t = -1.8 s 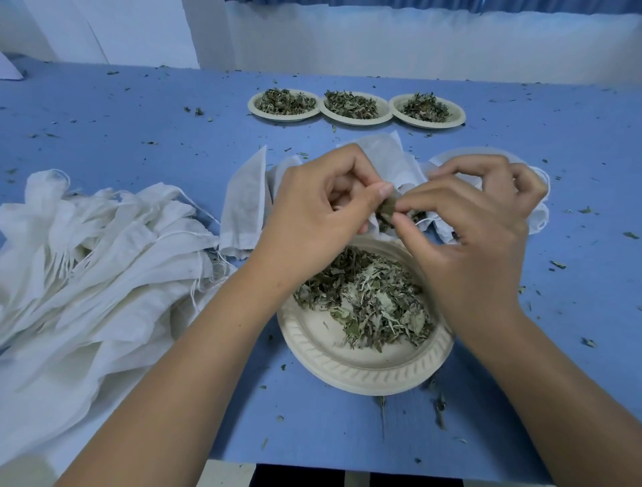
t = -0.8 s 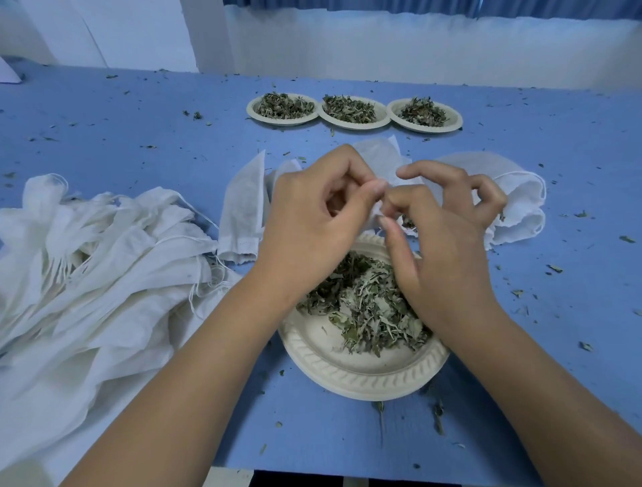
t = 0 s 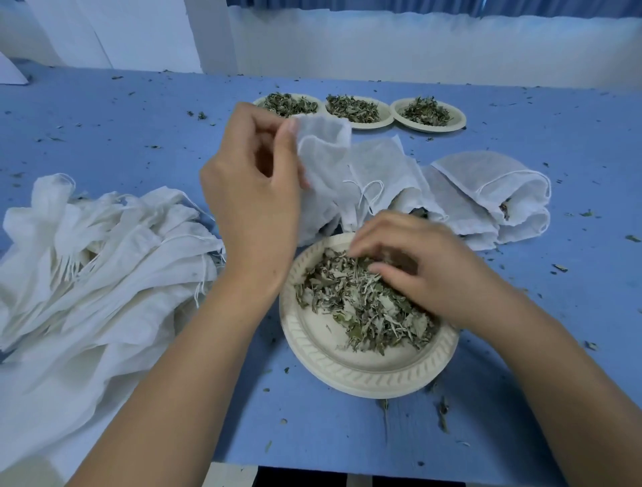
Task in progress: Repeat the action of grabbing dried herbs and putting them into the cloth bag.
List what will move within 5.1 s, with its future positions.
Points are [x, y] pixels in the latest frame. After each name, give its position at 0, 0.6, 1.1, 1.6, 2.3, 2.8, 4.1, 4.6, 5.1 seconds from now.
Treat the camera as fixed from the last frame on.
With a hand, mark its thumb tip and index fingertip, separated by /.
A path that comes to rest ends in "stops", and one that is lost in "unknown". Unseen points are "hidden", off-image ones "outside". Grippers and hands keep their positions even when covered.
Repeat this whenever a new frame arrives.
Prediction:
white cloth drawstring bag: [321, 171] [357, 182] [377, 206] [386, 221] [367, 187] [372, 157] [383, 206] [389, 225] [385, 223]
pinch of dried herbs: hidden [362, 261] [411, 196] [400, 201] hidden hidden hidden hidden hidden
pinch of dried herbs: hidden hidden hidden hidden [386, 280] [383, 275] [392, 203] [399, 224] hidden
left hand: [284, 115]/[288, 135] [346, 166]/[338, 179] [376, 180]/[361, 195] [391, 186]/[378, 199] [353, 149]/[341, 166] [355, 153]/[339, 170] [375, 174]/[368, 188] [394, 186]/[386, 198] [392, 182]/[386, 195]
right hand: [367, 267]/[345, 258] [362, 266]/[353, 252] [405, 211]/[429, 197] [392, 211]/[401, 206] [447, 188]/[415, 213] [372, 286]/[356, 276] [407, 206]/[410, 184] [419, 217]/[386, 218] [392, 221]/[366, 236]

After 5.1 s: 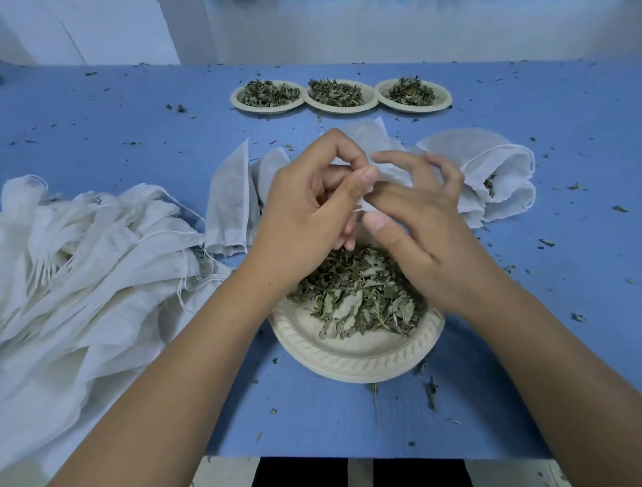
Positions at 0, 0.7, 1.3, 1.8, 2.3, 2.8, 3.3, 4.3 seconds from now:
white cloth drawstring bag: [363, 206] [364, 196] [348, 174] [348, 174] [339, 171] [347, 210] [358, 216] [367, 222]
clump of dried herbs: hidden [381, 288] [381, 288] [356, 287] [364, 259] [376, 194] [380, 208] [384, 211]
left hand: [367, 163]/[361, 176] [355, 149]/[347, 167] [326, 135]/[320, 152] [332, 138]/[323, 156] [316, 127]/[309, 148] [355, 153]/[344, 173] [363, 165]/[355, 181] [369, 171]/[361, 185]
right hand: [369, 202]/[346, 220] [373, 198]/[380, 195] [396, 185]/[418, 262] [347, 319]/[324, 283] [374, 254]/[362, 244] [390, 194]/[379, 183] [372, 197]/[375, 192] [367, 190]/[368, 202]

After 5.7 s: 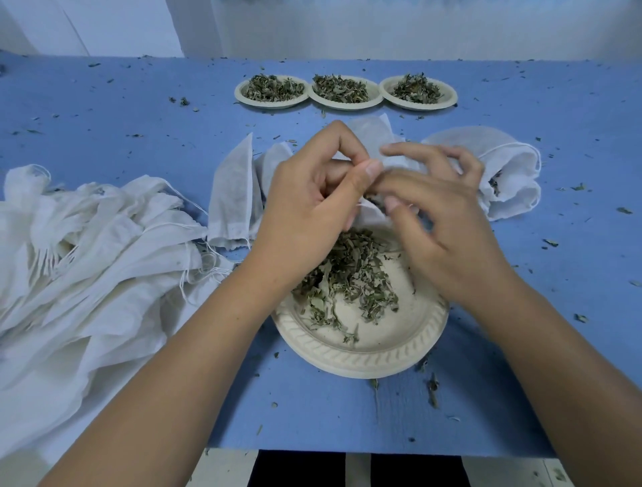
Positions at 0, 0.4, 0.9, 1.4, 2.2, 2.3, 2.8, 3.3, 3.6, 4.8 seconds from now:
white cloth drawstring bag: [369, 213] [365, 209] [324, 140] [344, 175] [366, 212] [370, 219] [364, 213] [366, 216] [370, 194] [344, 172]
clump of dried herbs: hidden [354, 266] [360, 275] [366, 242] [381, 192] [382, 196] [374, 204] hidden hidden hidden
clump of dried herbs: hidden hidden hidden [319, 300] [319, 300] [319, 300] [319, 300] [319, 300] [319, 300] [342, 310]
left hand: [370, 159]/[363, 174] [368, 151]/[364, 165] [293, 97]/[296, 116] [330, 133]/[320, 148] [366, 163]/[355, 178] [371, 167]/[360, 182] [363, 161]/[356, 175] [370, 158]/[360, 171] [356, 148]/[347, 164] [323, 121]/[313, 145]
right hand: [393, 188]/[360, 195] [370, 209]/[358, 209] [352, 289]/[335, 268] [367, 242]/[351, 221] [388, 191]/[384, 181] [384, 199]/[374, 199] [363, 210]/[354, 212] [355, 219]/[358, 241] [430, 170]/[397, 184] [331, 330]/[303, 308]

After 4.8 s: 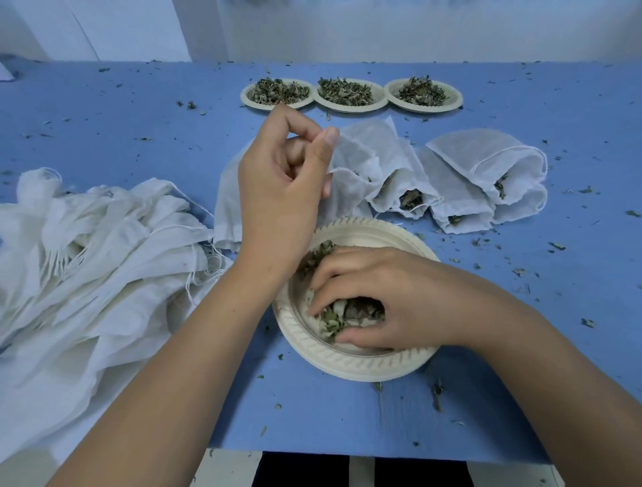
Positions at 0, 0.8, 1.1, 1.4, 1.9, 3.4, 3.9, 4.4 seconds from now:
white cloth drawstring bag: [349, 176] [358, 197] [369, 220] [356, 203] [364, 215] [346, 180] [349, 191] [361, 210]
clump of dried herbs: [346, 313] [399, 178] [378, 202] [371, 199] [373, 201] hidden hidden hidden
clump of dried herbs: hidden [368, 300] [368, 300] [368, 300] [368, 300] [372, 310] [379, 232] [384, 203]
left hand: [328, 125]/[318, 149] [358, 145]/[347, 162] [377, 167]/[367, 179] [356, 144]/[345, 163] [369, 157]/[359, 171] [326, 127]/[320, 151] [341, 135]/[332, 158] [373, 161]/[363, 178]
right hand: [335, 332]/[307, 310] [403, 180]/[424, 166] [372, 210]/[367, 202] [366, 224]/[369, 184] [381, 202]/[366, 209] [358, 347]/[326, 320] [375, 235]/[375, 212] [382, 204]/[387, 194]

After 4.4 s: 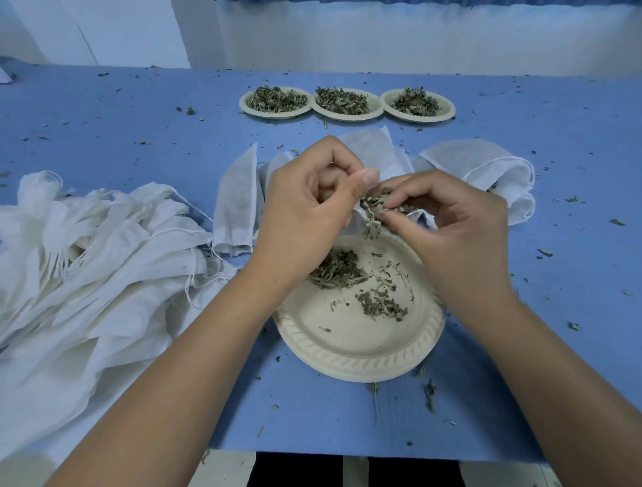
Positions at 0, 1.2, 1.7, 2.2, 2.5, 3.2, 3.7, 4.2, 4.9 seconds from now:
white cloth drawstring bag: [357, 216] [354, 210] [361, 210] [337, 183] [336, 180] [344, 194] [363, 216] [355, 217] [364, 230]
clump of dried herbs: [379, 209] [363, 197] [369, 199] hidden hidden hidden hidden hidden hidden
clump of dried herbs: [336, 269] [336, 269] [336, 269] [336, 269] [330, 269] [388, 193] [381, 198] hidden hidden
left hand: [369, 169]/[360, 185] [359, 156]/[346, 175] [360, 159]/[350, 177] [303, 126]/[303, 148] [303, 122]/[298, 144] [336, 142]/[324, 162] [368, 167]/[359, 183] [364, 165]/[354, 181] [379, 182]/[370, 199]
right hand: [377, 211]/[382, 200] [372, 211]/[372, 199] [396, 187]/[365, 191] [404, 181]/[403, 189] [311, 309]/[303, 246] [385, 206]/[387, 186] [376, 206]/[389, 191] [369, 219]/[363, 213] [339, 244]/[337, 241]

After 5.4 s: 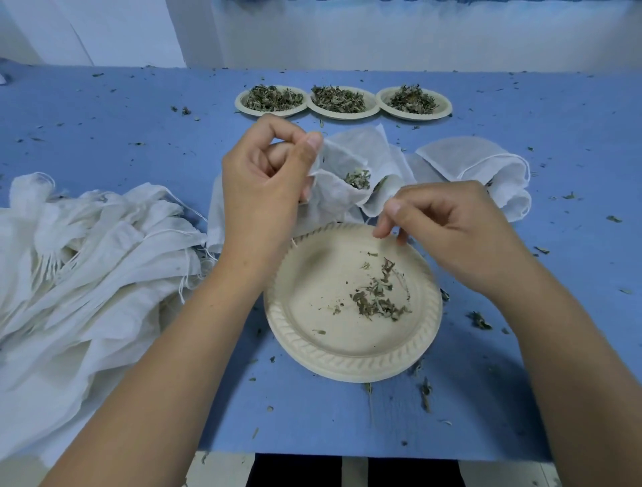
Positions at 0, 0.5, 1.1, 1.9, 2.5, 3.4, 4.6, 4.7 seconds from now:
white cloth drawstring bag: [339, 186] [347, 196] [348, 196] [348, 202] [348, 202] [361, 219] [311, 183] [311, 183]
pinch of dried herbs: [378, 299] [366, 326] [327, 330] [402, 198] [356, 189] hidden hidden hidden
left hand: [311, 136]/[304, 156] [327, 145]/[319, 166] [326, 143]/[318, 165] [341, 154]/[331, 175] [340, 153]/[331, 172] [373, 170]/[369, 188] [376, 54]/[355, 85] [377, 61]/[359, 88]
right hand: [381, 203]/[378, 237] [346, 270]/[385, 316] [339, 349]/[300, 330] [366, 224]/[372, 205] [381, 188]/[372, 203] [376, 222]/[366, 230] [412, 79]/[414, 94] [423, 76]/[420, 88]

